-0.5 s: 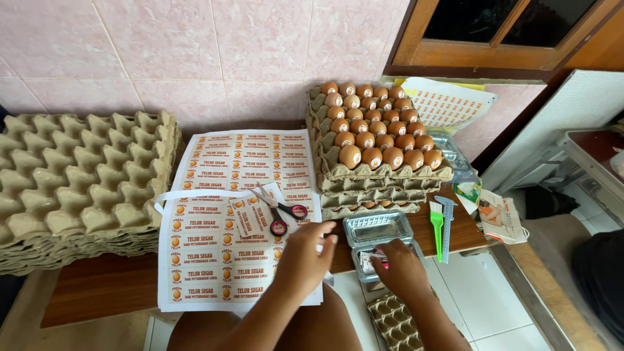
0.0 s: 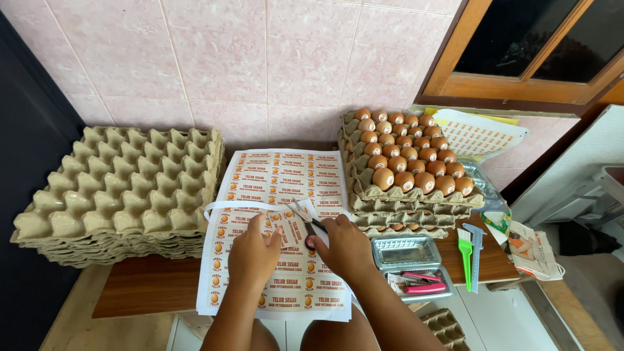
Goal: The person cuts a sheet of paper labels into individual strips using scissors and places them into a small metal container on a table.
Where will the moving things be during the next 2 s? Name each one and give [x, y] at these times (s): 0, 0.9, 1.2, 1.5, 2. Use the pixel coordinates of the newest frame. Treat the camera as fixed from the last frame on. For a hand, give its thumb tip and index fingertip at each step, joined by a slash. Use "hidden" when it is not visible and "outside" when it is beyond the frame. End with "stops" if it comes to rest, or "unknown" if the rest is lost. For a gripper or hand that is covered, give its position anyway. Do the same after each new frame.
scissors with black and red handles: [309, 224] [334, 220] [329, 245] [339, 220] [334, 182]
small cut piece of label sheet: [291, 223] [297, 210] [298, 200] [294, 200] [292, 211]
left hand: [278, 232]/[263, 219] [283, 227]/[281, 216] [285, 221]/[287, 221] [283, 228]/[283, 232] [237, 233]/[235, 241]
right hand: [315, 239]/[324, 225] [342, 237]/[338, 220] [322, 262]/[323, 238] [324, 228]/[332, 216] [315, 199]/[324, 189]

